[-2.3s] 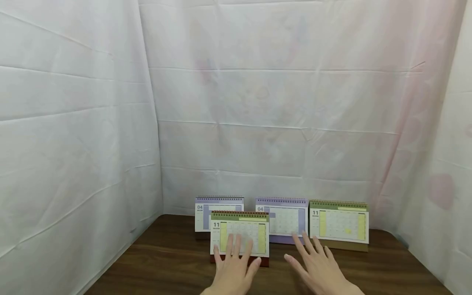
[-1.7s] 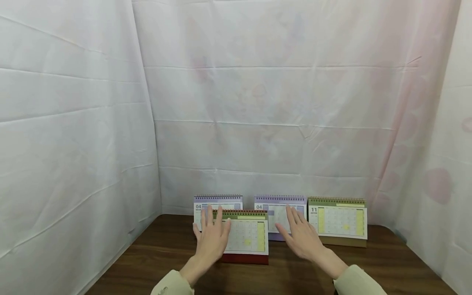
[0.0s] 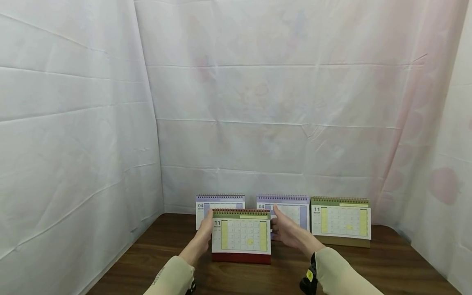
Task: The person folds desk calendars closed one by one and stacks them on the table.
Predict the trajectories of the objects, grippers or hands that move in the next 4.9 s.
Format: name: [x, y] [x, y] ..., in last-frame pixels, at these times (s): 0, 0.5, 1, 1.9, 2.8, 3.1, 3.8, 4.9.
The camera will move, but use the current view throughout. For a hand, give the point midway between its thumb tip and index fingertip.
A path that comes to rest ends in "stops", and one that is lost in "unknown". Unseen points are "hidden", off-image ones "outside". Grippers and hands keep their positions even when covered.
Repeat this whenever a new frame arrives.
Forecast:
left hand: [209, 215] [212, 215] [213, 211] [210, 201] [207, 196] [207, 197] [208, 199] [214, 204]

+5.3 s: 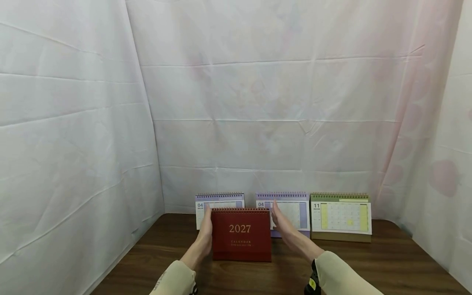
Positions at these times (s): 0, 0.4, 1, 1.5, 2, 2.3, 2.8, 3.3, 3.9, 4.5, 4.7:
red 2027 desk calendar: [241, 234] [241, 235] [241, 235] [245, 236] [252, 238] [256, 240] [264, 244] [270, 249] [271, 252] [274, 253] [275, 254]
left hand: [207, 207] [208, 214] [211, 217] [218, 220] [218, 216] [222, 218] [228, 221] [238, 225] [234, 228] [237, 226] [239, 227]
right hand: [273, 205] [268, 209] [262, 215] [269, 212] [278, 213] [283, 216] [291, 219] [293, 228] [303, 231] [302, 234] [300, 239]

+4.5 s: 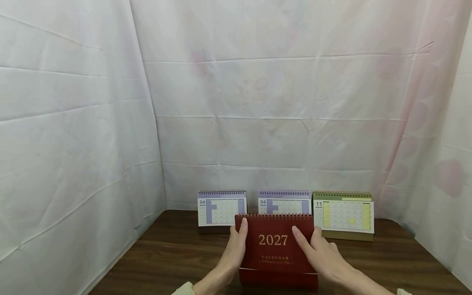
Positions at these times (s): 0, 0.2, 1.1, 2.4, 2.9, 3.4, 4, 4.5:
red 2027 desk calendar: [276, 251] [277, 253] [281, 257] [282, 266] [282, 267] [282, 268] stops
left hand: [239, 224] [242, 225] [254, 234] [256, 248] [255, 250] [254, 254] [254, 255] [254, 257]
right hand: [305, 233] [302, 238] [306, 237] [304, 257] [304, 258] [302, 262] stops

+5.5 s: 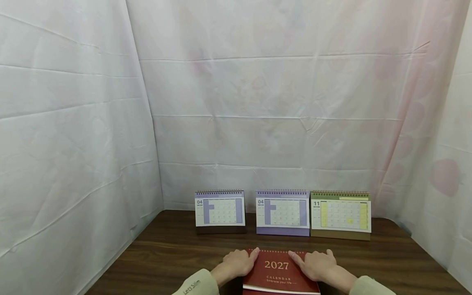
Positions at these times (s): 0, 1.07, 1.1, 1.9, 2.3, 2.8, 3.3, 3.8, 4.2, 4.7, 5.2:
left hand: [252, 262] [266, 255] [267, 257] [271, 270] [272, 271] unknown
right hand: [298, 265] [289, 258] [288, 259] [284, 273] [283, 274] [283, 276] [283, 276] [285, 271] [305, 261] stops

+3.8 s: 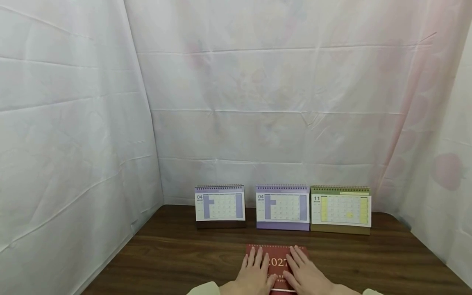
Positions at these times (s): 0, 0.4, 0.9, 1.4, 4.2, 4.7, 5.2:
red 2027 desk calendar: [279, 271] [279, 272] [280, 272] [279, 271] [241, 267] [234, 267] [227, 266]
left hand: [273, 266] [257, 253] [252, 250] [253, 254] unknown
right hand: [285, 266] [304, 256] [310, 255] [307, 258] [272, 249] [265, 249] [257, 247]

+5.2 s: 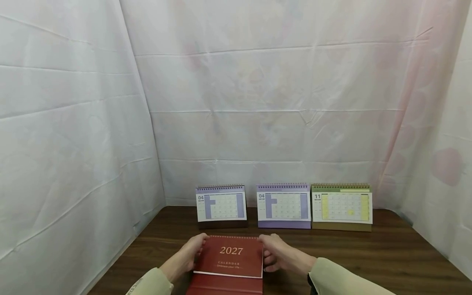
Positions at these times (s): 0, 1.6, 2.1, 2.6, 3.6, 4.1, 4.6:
red 2027 desk calendar: [229, 265] [209, 265] [204, 264] [196, 265] [183, 265] [177, 265] [172, 265]
right hand: [258, 246] [238, 245] [234, 246] [226, 246] [213, 248] [209, 245] [203, 246]

